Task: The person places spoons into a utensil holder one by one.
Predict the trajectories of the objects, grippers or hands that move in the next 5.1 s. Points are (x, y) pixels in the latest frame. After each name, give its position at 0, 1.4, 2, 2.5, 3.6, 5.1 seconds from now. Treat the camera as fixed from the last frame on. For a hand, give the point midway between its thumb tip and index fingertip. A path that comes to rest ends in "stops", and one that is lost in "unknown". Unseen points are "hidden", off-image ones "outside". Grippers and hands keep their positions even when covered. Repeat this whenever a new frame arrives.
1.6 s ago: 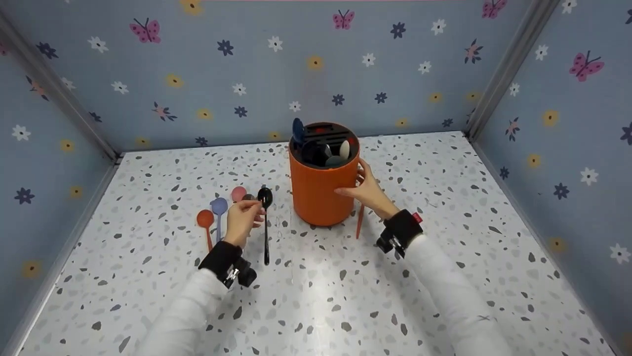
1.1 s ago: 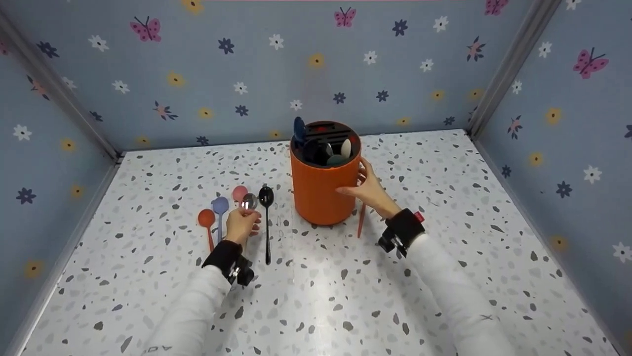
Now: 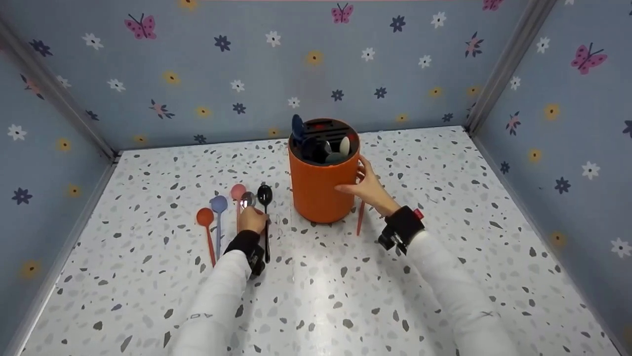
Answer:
black long-handled spoon: (267, 220) (270, 223) (275, 222) (286, 222) (294, 218) (296, 200)
left hand: (258, 211) (260, 212) (268, 212) (279, 214) (290, 209) (287, 187)
right hand: (341, 165) (343, 170) (346, 189) (336, 216) (313, 234) (320, 216)

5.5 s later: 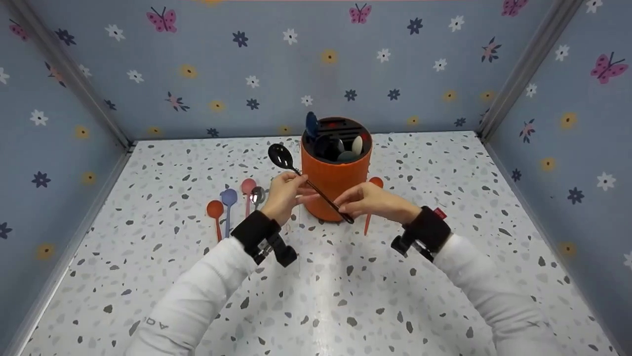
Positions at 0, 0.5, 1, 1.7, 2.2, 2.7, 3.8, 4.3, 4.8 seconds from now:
black long-handled spoon: (310, 183) (311, 169) (303, 145) (298, 112) (307, 114) (313, 132) (314, 140) stops
left hand: (297, 173) (298, 158) (290, 134) (291, 108) (305, 115) (309, 132) (277, 163) (251, 187) (249, 202)
right hand: (330, 203) (332, 191) (339, 193) (349, 207) (352, 209) (353, 212) (359, 219) (363, 221) (369, 224)

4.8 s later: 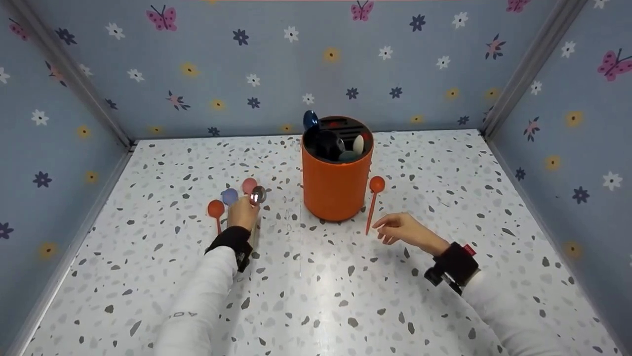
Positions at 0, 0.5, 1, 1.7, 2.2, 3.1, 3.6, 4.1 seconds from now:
metal spoon with cream handle: (256, 210) (256, 210) (256, 210) (261, 222) (262, 226) (282, 225) (293, 226) (306, 228)
left hand: (250, 202) (248, 208) (249, 207) (253, 212) (254, 215) (276, 219) (286, 220) (300, 222)
right hand: (370, 224) (371, 226) (372, 228) (373, 228) (374, 229) (370, 230) (366, 231) (361, 233)

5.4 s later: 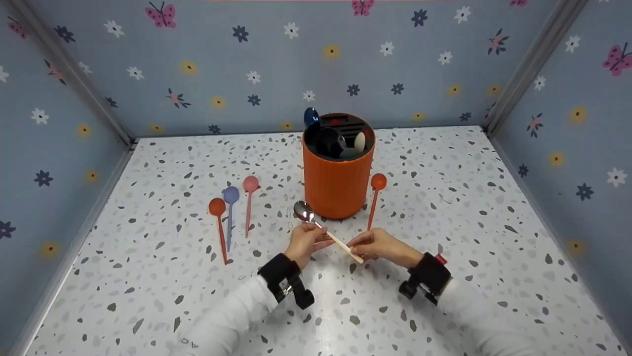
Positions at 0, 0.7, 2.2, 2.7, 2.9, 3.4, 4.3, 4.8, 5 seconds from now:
metal spoon with cream handle: (329, 233) (329, 227) (325, 187) (322, 171) (322, 165) (321, 149) (312, 118) (316, 130) (317, 137)
left hand: (319, 224) (319, 218) (315, 178) (313, 162) (313, 156) (312, 141) (304, 111) (309, 123) (308, 128)
right hand: (342, 245) (342, 242) (343, 206) (340, 192) (340, 186) (339, 179) (355, 202) (358, 206) (359, 206)

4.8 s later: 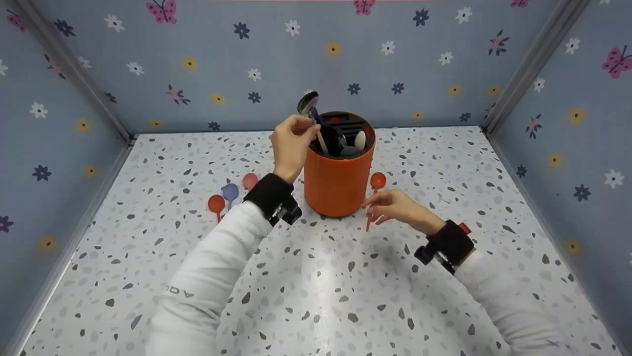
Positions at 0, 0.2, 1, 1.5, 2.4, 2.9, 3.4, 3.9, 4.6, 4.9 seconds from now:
metal spoon with cream handle: (317, 128) (318, 135) (326, 144) stops
red-orange plastic spoon: (218, 217) (218, 217) (218, 217) (218, 217) (218, 217) (218, 217) (222, 221) (226, 224) (255, 214) (268, 215)
left hand: (310, 120) (309, 126) (282, 164) (250, 176) (213, 202) (210, 210) unknown
right hand: (358, 204) (358, 205) (364, 210) (368, 216) (373, 222) (375, 224) (376, 225) (376, 225) (373, 225) (368, 226)

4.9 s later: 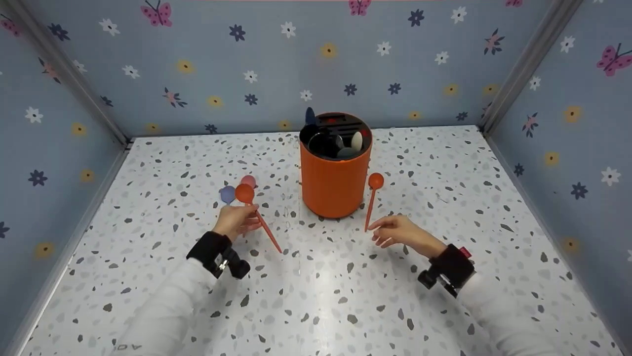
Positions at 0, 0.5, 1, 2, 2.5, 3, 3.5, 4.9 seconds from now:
red-orange plastic spoon: (261, 219) (286, 229) (307, 232) (326, 235) (323, 216) (318, 194) (315, 170) (317, 127)
left hand: (251, 204) (276, 214) (297, 218) (313, 219) (310, 201) (306, 179) (306, 154) (314, 112)
right hand: (366, 227) (357, 230) (345, 237) (334, 245) (331, 230) (329, 211) (327, 189) (345, 221)

